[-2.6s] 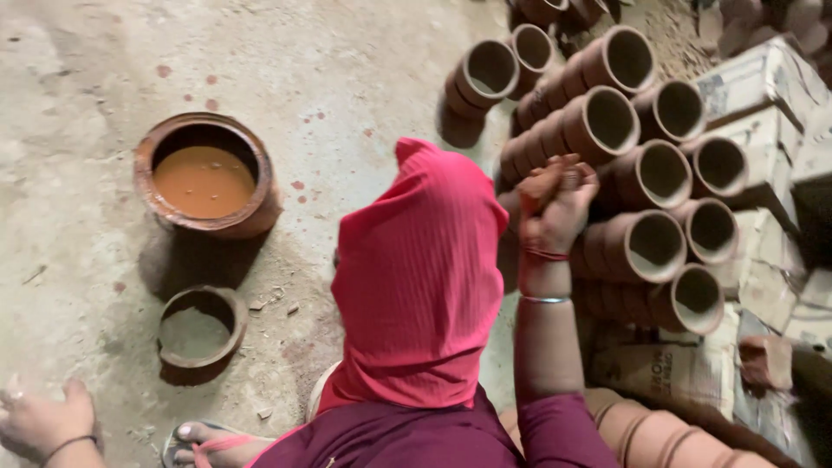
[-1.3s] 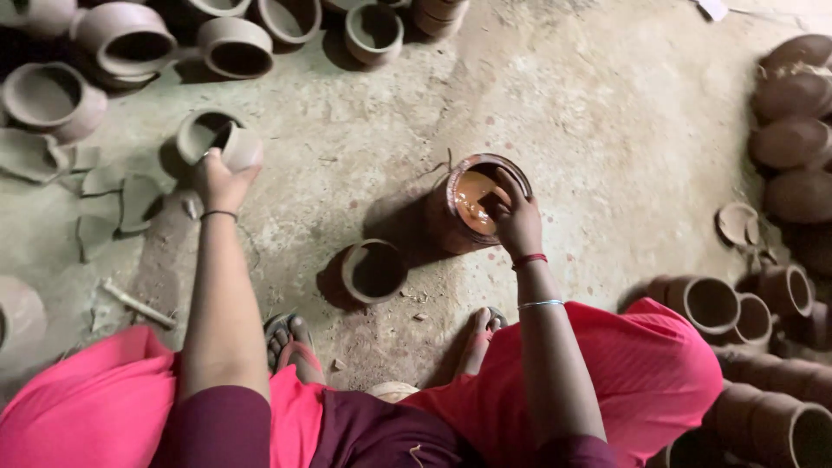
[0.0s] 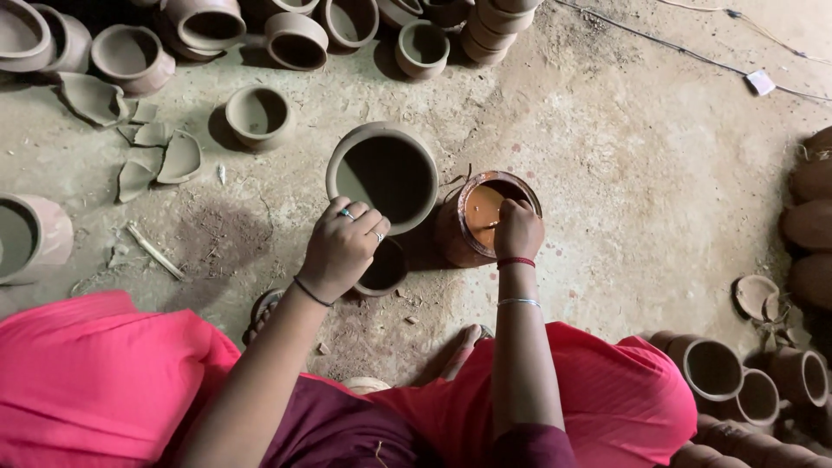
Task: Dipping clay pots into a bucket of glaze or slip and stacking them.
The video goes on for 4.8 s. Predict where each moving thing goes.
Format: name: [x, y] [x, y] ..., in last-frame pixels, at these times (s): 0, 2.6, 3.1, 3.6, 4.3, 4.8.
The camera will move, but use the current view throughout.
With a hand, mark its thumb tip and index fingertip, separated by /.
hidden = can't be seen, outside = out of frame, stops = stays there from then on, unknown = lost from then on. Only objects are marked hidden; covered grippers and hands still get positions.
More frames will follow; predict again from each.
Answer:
clay bowl with pinkish-grey sides: [382, 178] [106, 185] [127, 186] [174, 204] [370, 234] [390, 245]
slip-soaked orange cloth pad: [507, 212] hidden hidden hidden [395, 240] [417, 225]
left hand: [383, 222]/[381, 225] [5, 224]/[51, 135] [27, 225]/[71, 145] [103, 244]/[116, 195] [292, 236]/[334, 215] [311, 235]/[355, 227]

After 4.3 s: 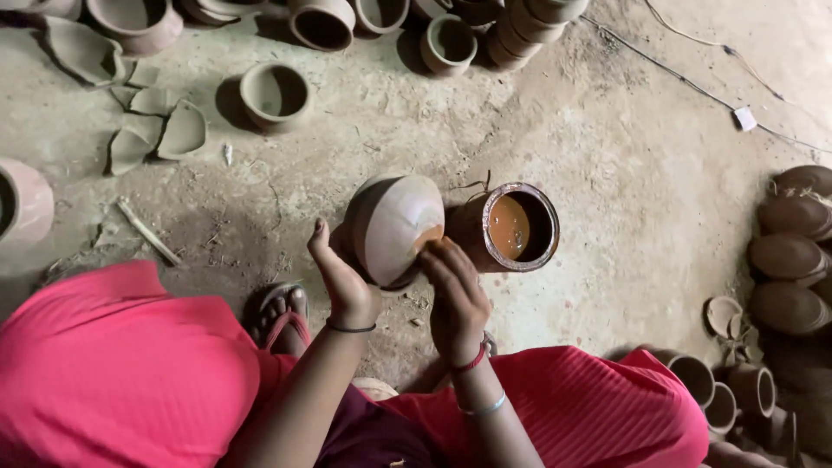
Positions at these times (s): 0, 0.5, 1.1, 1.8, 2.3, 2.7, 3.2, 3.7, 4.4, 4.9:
clay bowl with pinkish-grey sides: [397, 230] [411, 243] [413, 252] [400, 238] [408, 252] [408, 261] [405, 259] [408, 251] [389, 256] [389, 263]
slip-soaked orange cloth pad: [430, 242] [454, 229] [465, 251] [432, 251] [432, 255] [462, 253] [458, 259] [457, 250] [416, 257] [417, 248]
left hand: [318, 225]/[358, 206] [334, 225]/[375, 220] [349, 225]/[395, 230] [386, 239]/[390, 244] [392, 225]/[394, 264] [364, 233]/[369, 264] [356, 234]/[367, 257] [383, 254]/[382, 262] [377, 219]/[388, 258] [378, 217]/[398, 261]
right hand: [442, 262]/[435, 244] [444, 254]/[438, 235] [457, 258]/[458, 234] [434, 276]/[430, 253] [440, 277]/[432, 249] [457, 261]/[454, 232] [456, 257]/[454, 235] [456, 250]/[454, 228] [428, 269]/[418, 243] [423, 260]/[424, 235]

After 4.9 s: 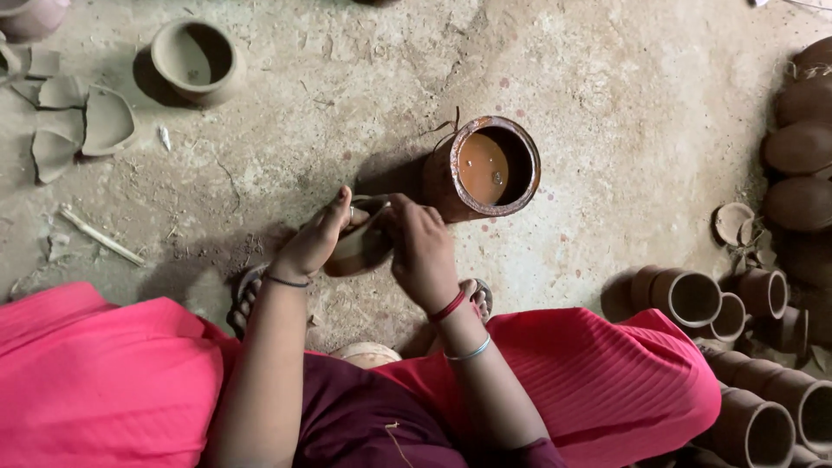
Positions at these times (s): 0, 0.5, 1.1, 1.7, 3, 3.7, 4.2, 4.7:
clay bowl with pinkish-grey sides: [360, 235] [364, 205] [371, 188] [372, 193] [382, 193] [372, 196] [356, 234] [359, 229]
slip-soaked orange cloth pad: [382, 218] [381, 208] [402, 233] [400, 215] [411, 212] [404, 213] [400, 239] hidden
left hand: [335, 188]/[372, 229] [331, 196]/[379, 195] [315, 212]/[376, 173] [388, 242]/[392, 187] [366, 223]/[404, 182] [384, 237]/[388, 193] [319, 193]/[342, 208] [421, 209]/[402, 187]
right hand: [393, 228]/[387, 203] [399, 222]/[383, 197] [406, 231]/[402, 215] [406, 217]/[401, 194] [417, 221]/[410, 195] [412, 218]/[403, 194] [396, 245]/[398, 225] [420, 221]/[418, 210]

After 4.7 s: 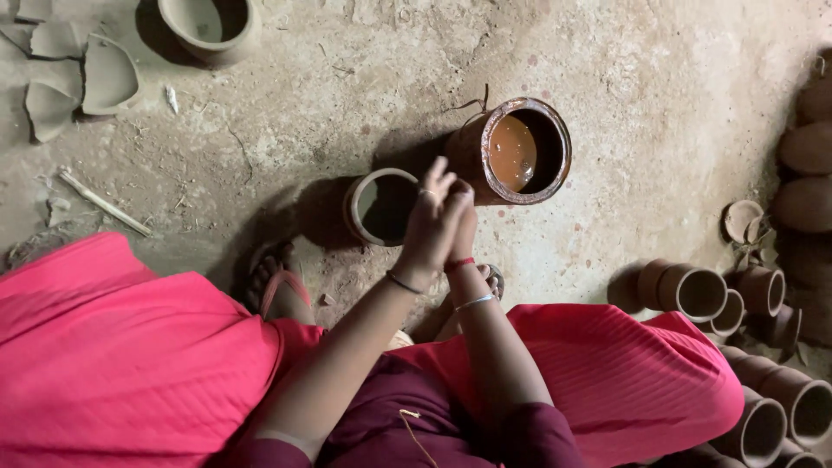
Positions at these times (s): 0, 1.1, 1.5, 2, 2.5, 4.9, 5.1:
clay bowl with pinkish-grey sides: [385, 208] [385, 208] [385, 208] [385, 208] [396, 189] [680, 431] [711, 433]
slip-soaked orange cloth pad: hidden [372, 167] [399, 239] [410, 236] [440, 225] [597, 426] [619, 424]
left hand: [465, 188]/[439, 161] [560, 286]/[562, 250] [570, 293]/[577, 257] [586, 310]/[586, 273] [622, 364]/[623, 345] unknown
right hand: [443, 197]/[442, 185] [391, 175]/[366, 165] [398, 241]/[391, 217] [402, 244]/[396, 232] [426, 198]/[433, 200] [626, 436]/[613, 427] [656, 434]/[652, 437]

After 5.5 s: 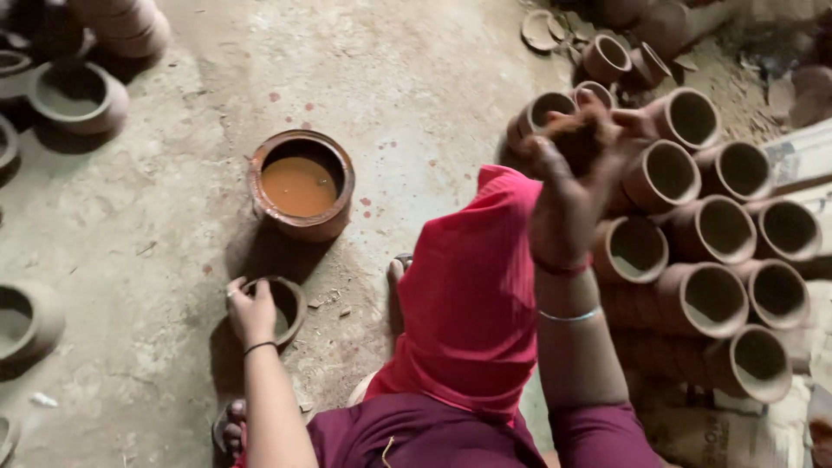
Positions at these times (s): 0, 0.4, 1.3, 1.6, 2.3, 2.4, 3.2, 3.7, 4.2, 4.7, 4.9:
grey clay bowl: [23, 325] [23, 325] [23, 325] [42, 305] [67, 286] outside [126, 377] [173, 349] [176, 349] [192, 320] [207, 306]
slip-soaked orange cloth pad: [576, 140] [327, 179] [338, 186] [325, 188] [319, 175] [317, 174] [312, 178] [322, 176] [324, 166] [323, 156] [272, 182]
left hand: [261, 280]/[240, 279] [234, 287]/[219, 287] [128, 316]/[89, 301] [115, 320]/[93, 304] [45, 285]/[65, 279] outside/[12, 285] [143, 352]/[164, 366] [192, 322]/[212, 333] [176, 323]/[201, 321] [153, 329]/[172, 303] [177, 313]/[191, 288]
right hand: [536, 150]/[601, 109] [327, 190]/[321, 156] [341, 182]/[325, 176] [320, 196]/[321, 180] [323, 176]/[310, 176] [325, 175]/[310, 174] [311, 179]/[303, 178] [328, 181]/[309, 170] [324, 162]/[311, 161] [310, 157]/[318, 122] [257, 198]/[269, 152]

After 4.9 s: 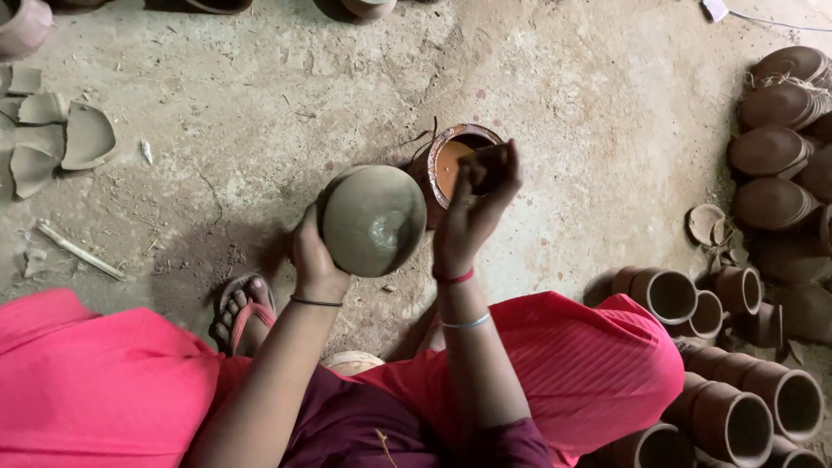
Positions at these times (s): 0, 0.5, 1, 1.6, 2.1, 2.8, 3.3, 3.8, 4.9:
grey clay bowl: [372, 220] [379, 219] [360, 202] [356, 192] [365, 200] [366, 207] [359, 211] [368, 229] [353, 214]
slip-soaked orange cloth pad: [486, 168] [468, 168] [479, 159] [403, 198] [378, 231] [376, 215] [378, 208] [415, 212] [355, 241]
left hand: [314, 200]/[338, 189] [326, 202]/[344, 197] [295, 190]/[319, 172] [291, 174]/[318, 164] [276, 183]/[336, 172] [276, 183]/[355, 184] [311, 182]/[355, 206] [346, 212]/[341, 241] [285, 177]/[348, 183]
right hand: [463, 170]/[507, 146] [439, 167]/[495, 147] [456, 175]/[503, 138] [402, 217]/[388, 199] [394, 239]/[374, 222] [391, 231]/[366, 211] [394, 236]/[375, 207] [412, 217]/[408, 186] [358, 270]/[337, 257]

